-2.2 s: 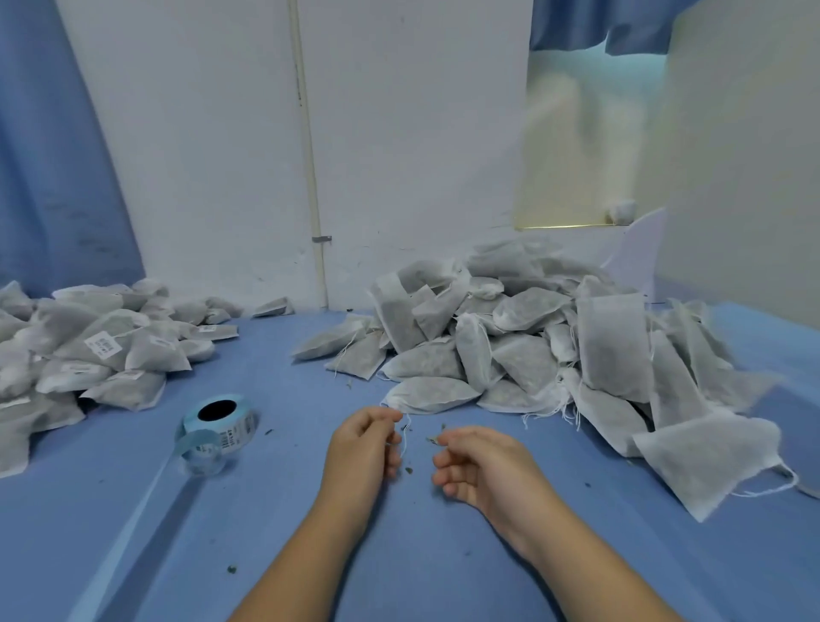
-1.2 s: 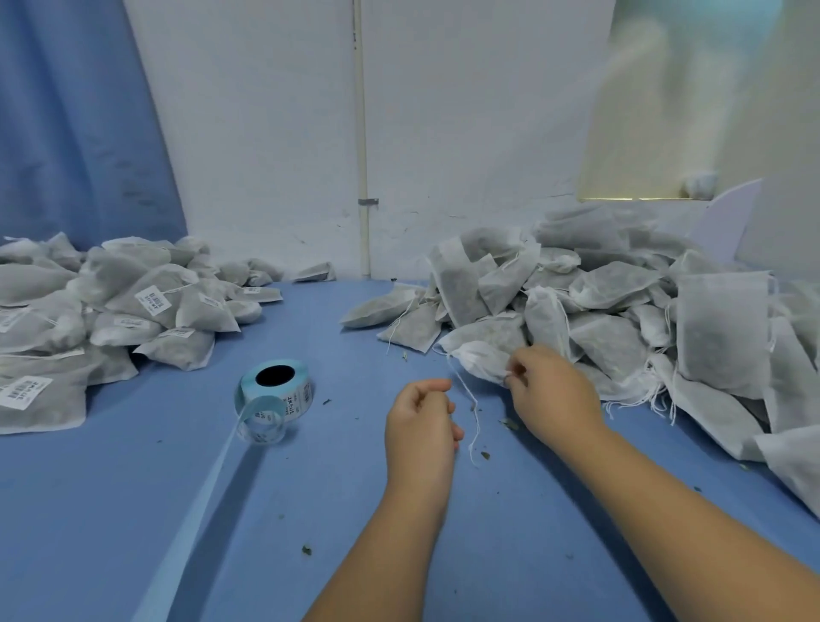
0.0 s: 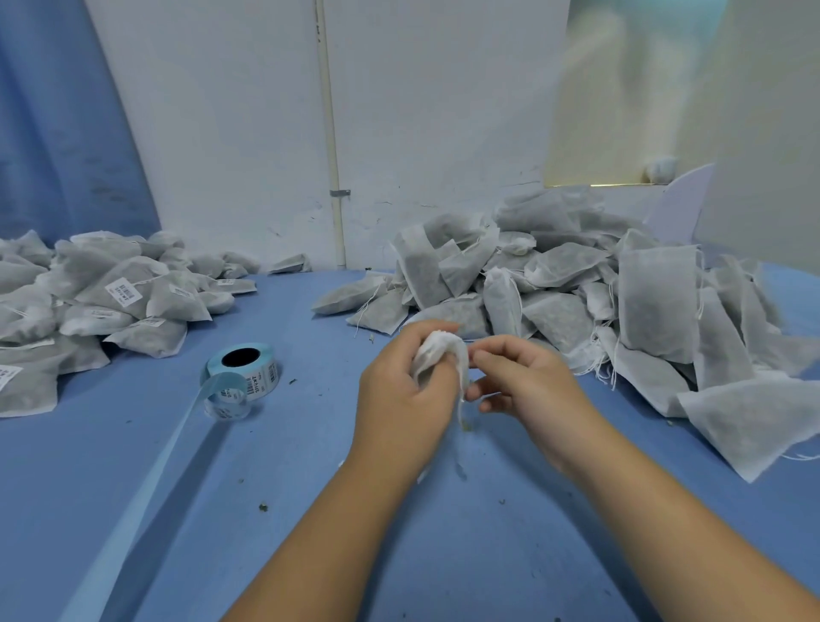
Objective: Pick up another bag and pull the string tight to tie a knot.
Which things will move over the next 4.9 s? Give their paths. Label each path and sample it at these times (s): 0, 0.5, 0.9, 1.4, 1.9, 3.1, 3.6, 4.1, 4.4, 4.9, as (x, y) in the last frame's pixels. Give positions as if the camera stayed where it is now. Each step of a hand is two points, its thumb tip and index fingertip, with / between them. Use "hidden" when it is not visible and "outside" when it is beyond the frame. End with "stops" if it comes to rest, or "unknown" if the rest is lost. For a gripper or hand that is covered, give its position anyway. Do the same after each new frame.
white drawstring herb bag: (438, 372) (422, 372) (389, 368) (410, 405) (434, 449) (450, 466) (423, 459) stops
left hand: (450, 356)/(465, 337) (429, 365)/(443, 330) (379, 354)/(411, 309) (490, 386)/(463, 406) (475, 353)/(492, 379) (505, 378)/(499, 432) (449, 349)/(457, 390) (470, 359)/(460, 406) (472, 364)/(464, 412) (486, 372)/(480, 401)
right hand: (470, 357)/(461, 358) (435, 379)/(437, 374) (434, 404)/(429, 401) (502, 338)/(494, 360) (492, 348)/(497, 370) (499, 351)/(512, 376) (468, 385)/(468, 397) (463, 380)/(468, 390) (471, 391)/(478, 396) (492, 390)/(488, 399)

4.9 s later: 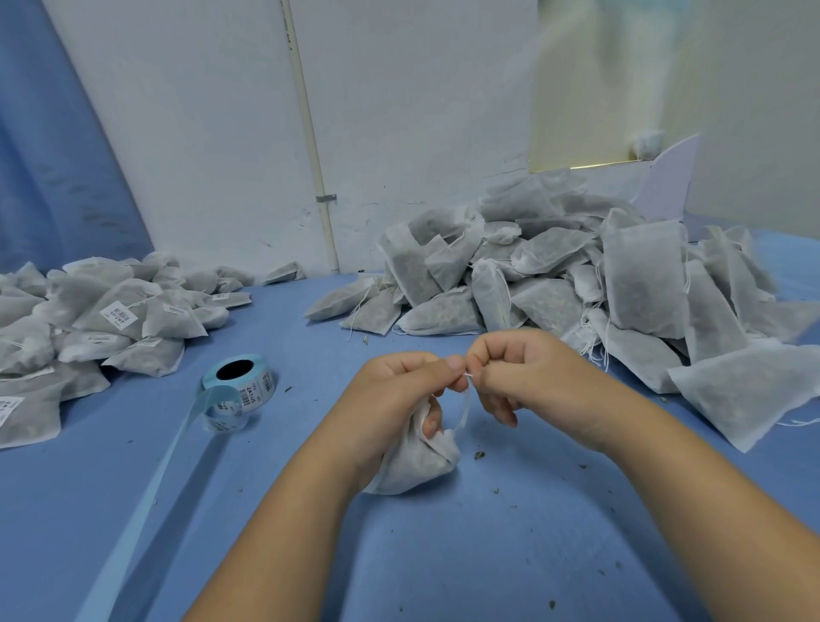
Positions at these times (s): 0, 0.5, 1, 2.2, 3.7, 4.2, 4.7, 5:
white drawstring herb bag: (413, 457) (415, 451) (416, 451) (419, 458) (422, 449) (419, 450) (398, 446) (403, 452)
left hand: (465, 364)/(461, 393) (467, 351)/(451, 382) (459, 342)/(451, 381) (468, 387)/(470, 398) (454, 376)/(461, 387) (457, 370)/(458, 387) (427, 354)/(434, 380) (453, 381)/(448, 396)
right hand: (473, 381)/(469, 390) (461, 364)/(472, 373) (453, 369)/(445, 357) (466, 389)/(456, 391) (450, 379)/(457, 390) (462, 375)/(463, 386) (494, 351)/(493, 363) (505, 340)/(503, 350)

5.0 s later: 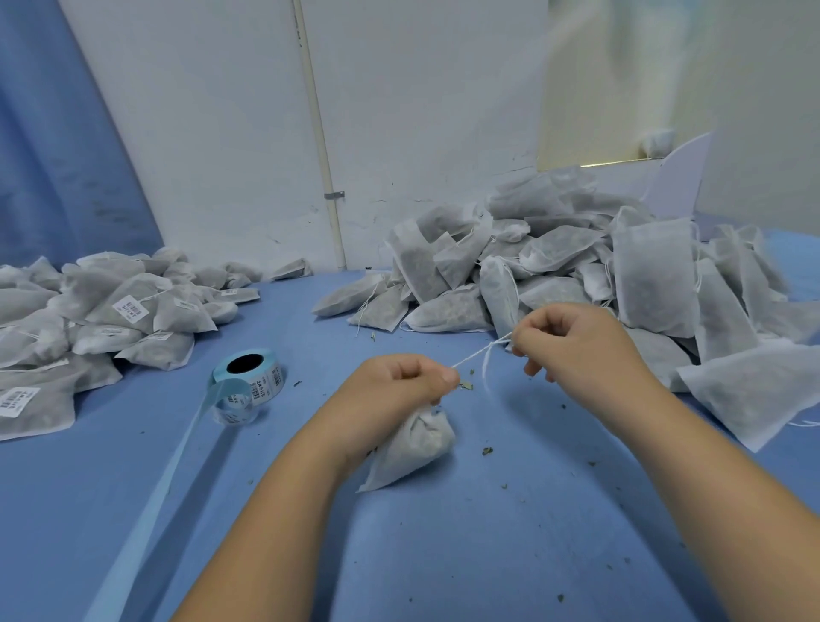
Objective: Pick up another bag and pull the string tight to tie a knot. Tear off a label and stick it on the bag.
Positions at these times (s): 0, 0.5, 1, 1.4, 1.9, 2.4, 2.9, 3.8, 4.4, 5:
white drawstring herb bag: (413, 446) (496, 429) (485, 468) (467, 442) (436, 390) (431, 367) (325, 330) (121, 440) (192, 425) (200, 437)
blue label roll with trailing backing strip: (246, 378) (246, 378) (246, 378) (246, 378) (246, 378) (246, 378) (246, 378) (246, 378) (231, 381) (218, 383)
white barcode label: hidden hidden hidden hidden hidden hidden hidden (197, 407) (232, 417) (223, 439)
left hand: (463, 376)/(458, 391) (524, 476)/(511, 423) (505, 443)/(489, 406) (483, 401)/(464, 409) (427, 359)/(436, 368) (448, 369)/(450, 360) (326, 327)/(331, 310) (113, 432)/(54, 366) (202, 445)/(220, 445) (211, 448)/(218, 456)
right hand: (515, 336)/(512, 346) (545, 316)/(538, 323) (547, 305)/(543, 309) (517, 305)/(517, 312) (458, 383)/(461, 390) (459, 381)/(444, 379) (415, 407)/(391, 403) (204, 444)/(204, 428) (231, 460)/(234, 444) (245, 446)/(250, 445)

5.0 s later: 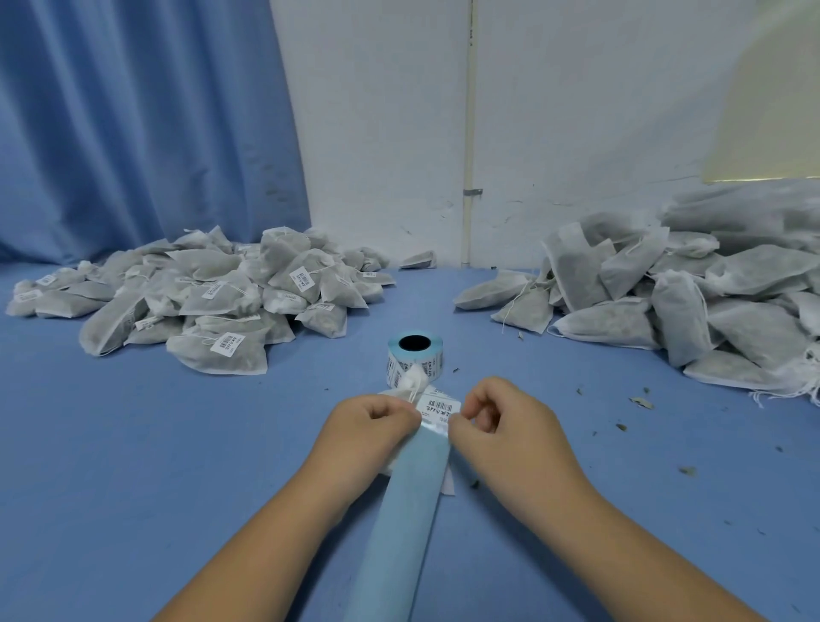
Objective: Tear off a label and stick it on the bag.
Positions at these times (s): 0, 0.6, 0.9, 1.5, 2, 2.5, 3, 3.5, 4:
white drawstring herb bag: (410, 404) (419, 399) (422, 398) (421, 397) (404, 393) (356, 362) (410, 385) (427, 397) (425, 393)
white barcode label: (437, 410) (445, 411) (445, 411) (458, 409) (481, 393) (484, 376) (471, 368) (464, 371) (439, 388)
left hand: (417, 416)/(428, 425) (434, 418)/(448, 425) (433, 421)/(447, 428) (429, 418)/(442, 426) (407, 407)/(422, 420) (341, 363)/(367, 345) (401, 393)/(421, 354) (434, 404)/(446, 360) (443, 406)/(447, 356)
right hand: (457, 421)/(464, 422) (441, 413)/(450, 420) (436, 412)/(445, 421) (466, 413)/(470, 427) (503, 393)/(508, 409) (503, 379)/(500, 388) (489, 370)/(487, 385) (480, 377)/(485, 392) (447, 397)/(440, 399)

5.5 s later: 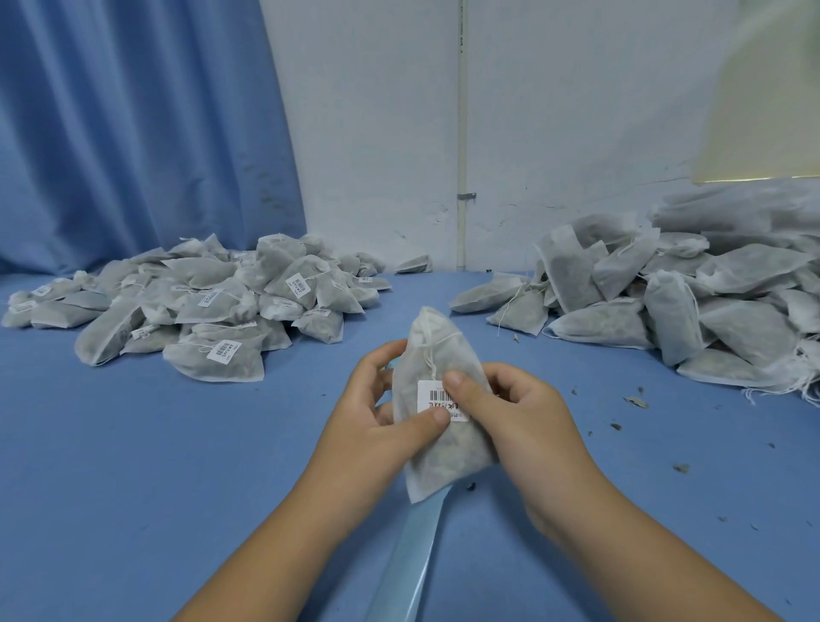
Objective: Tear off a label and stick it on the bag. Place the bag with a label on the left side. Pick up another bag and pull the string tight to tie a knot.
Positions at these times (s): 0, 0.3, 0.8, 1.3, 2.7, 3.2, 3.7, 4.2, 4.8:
white drawstring herb bag: (441, 404) (438, 417) (410, 405) (382, 355) hidden hidden hidden hidden hidden
white barcode label: (441, 401) (441, 407) (415, 395) (380, 340) hidden hidden hidden hidden hidden
white drawstring herb bag: (673, 318) (673, 318) (673, 318) (673, 318) (673, 318) (673, 318) (673, 318) (675, 315) (664, 357)
left hand: (449, 416)/(423, 350) (452, 426)/(446, 379) (399, 373)/(419, 375) (337, 358)/(361, 355) (308, 313)/(319, 310) (612, 326)/(622, 333) (612, 386)/(634, 375) (617, 390)/(643, 377) (635, 349)/(617, 331)
right hand: (446, 377)/(442, 388) (442, 374)/(441, 402) (404, 410)/(401, 395) (394, 354)/(384, 358) (399, 299)/(393, 306) (670, 386)/(647, 385) (667, 397)/(657, 394) (678, 318)/(707, 330) (665, 384)/(686, 388)

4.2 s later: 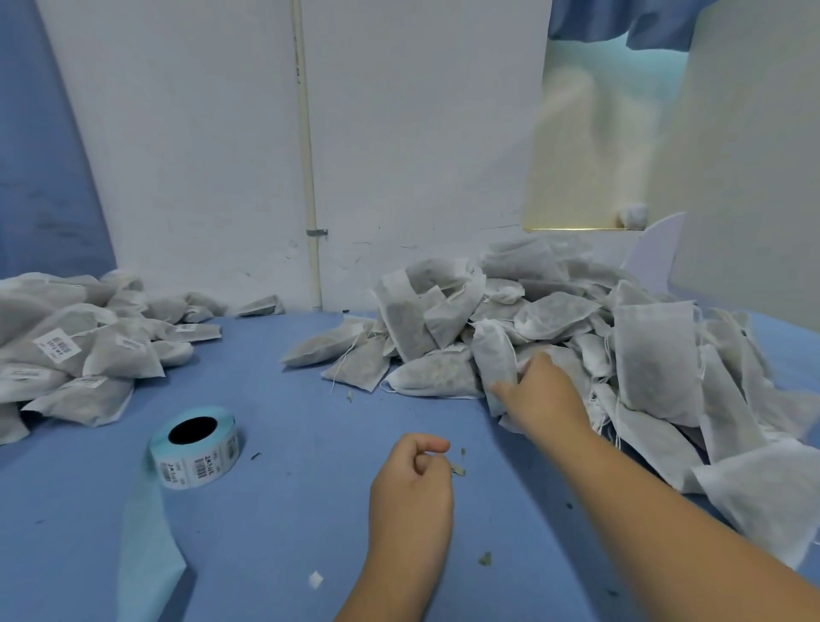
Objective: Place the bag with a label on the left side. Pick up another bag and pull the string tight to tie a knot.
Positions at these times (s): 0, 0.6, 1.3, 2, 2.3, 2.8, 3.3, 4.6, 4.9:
white drawstring herb bag: (495, 365) (472, 421) (409, 471) (444, 561) (434, 566) (396, 587) (327, 594) (424, 571) (426, 577)
left hand: (428, 464)/(451, 448) (438, 420)/(420, 400) (413, 425)/(406, 437) (466, 520)/(513, 502) (444, 509)/(502, 477) (489, 469)/(477, 494) (480, 484)/(492, 477) (478, 453)/(513, 459) (458, 459)/(498, 443)
right hand: (495, 370)/(521, 380) (473, 454)/(489, 458) (414, 523)/(437, 516) (479, 447)/(484, 487) (491, 437)/(484, 467) (487, 455)/(494, 479) (495, 459)/(508, 481) (482, 435)/(488, 466) (483, 467)/(487, 489)

